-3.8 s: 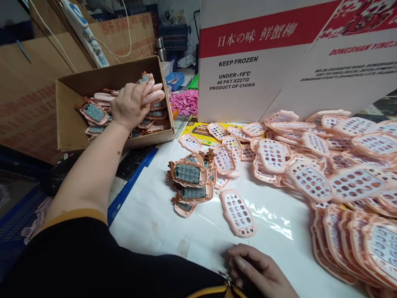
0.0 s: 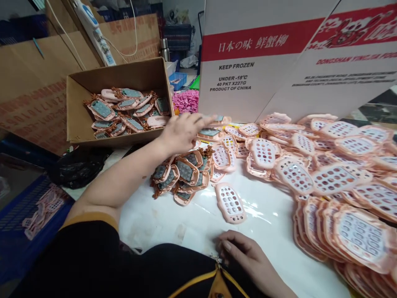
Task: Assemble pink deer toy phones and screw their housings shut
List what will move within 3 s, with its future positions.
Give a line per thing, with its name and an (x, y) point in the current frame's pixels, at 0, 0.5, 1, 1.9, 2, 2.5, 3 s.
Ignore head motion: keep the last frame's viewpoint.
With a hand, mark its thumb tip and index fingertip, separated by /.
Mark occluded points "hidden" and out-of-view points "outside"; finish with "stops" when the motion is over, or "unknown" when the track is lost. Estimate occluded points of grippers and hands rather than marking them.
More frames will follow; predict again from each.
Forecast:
handful of pink deer phone bodies: (210, 127) (201, 132) (195, 138) stops
handful of pink deer phone bodies: hidden hidden (157, 107) (138, 101) (132, 95) (129, 92) (111, 91)
left hand: (191, 138)/(212, 116) (203, 145)/(207, 129) (163, 114)/(160, 96) (136, 106)/(135, 100) (130, 102)/(131, 95) (123, 107)/(124, 93) (107, 109)/(103, 94)

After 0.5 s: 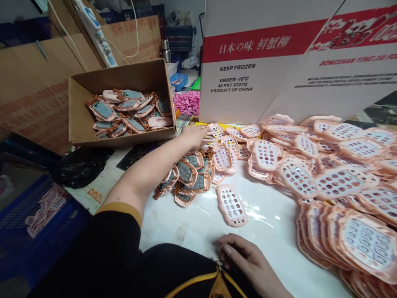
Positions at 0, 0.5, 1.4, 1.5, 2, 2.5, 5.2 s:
handful of pink deer phone bodies: (202, 133) (196, 139) stops
handful of pink deer phone bodies: hidden (158, 108) (139, 101) (133, 96) (130, 93) (112, 92) (142, 181)
left hand: (204, 146)/(208, 130) (164, 115)/(162, 97) (137, 107)/(137, 100) (131, 103)/(132, 96) (124, 108)/(125, 93) (108, 110)/(104, 95) (129, 120)/(131, 104)

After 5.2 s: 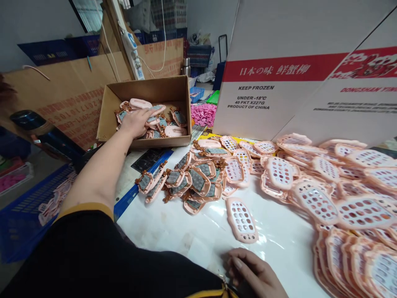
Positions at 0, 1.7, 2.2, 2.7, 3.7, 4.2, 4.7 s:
handful of pink deer phone bodies: (153, 113) (180, 169) stops
pink deer phone body with green circuit board: hidden hidden hidden hidden (127, 177) (193, 239) (252, 252)

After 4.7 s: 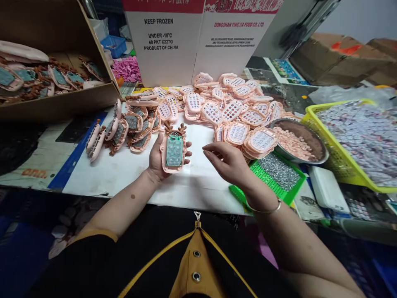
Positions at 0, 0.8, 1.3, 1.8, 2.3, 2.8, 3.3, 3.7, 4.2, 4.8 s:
pink deer phone body with green circuit board: (174, 151) (177, 161) (179, 165) (178, 166) (178, 155) (173, 158) (171, 157) (166, 153) (166, 151) (163, 150)
left hand: (161, 130)/(183, 137) (171, 140)/(190, 152) (178, 147)/(193, 158) (178, 146)/(191, 157) (169, 139)/(187, 145) (166, 143)/(184, 148) (163, 140)/(179, 145) (157, 138)/(172, 137) (156, 136)/(171, 132) (155, 130)/(175, 133)
right hand: (203, 153)/(199, 153) (189, 139)/(188, 142) (188, 144)/(188, 141) (193, 144)/(194, 141) (238, 145)/(238, 149) (239, 143)/(237, 146) (234, 138)/(227, 140) (198, 161)/(192, 160) (208, 156)/(194, 137) (166, 146)/(151, 102)

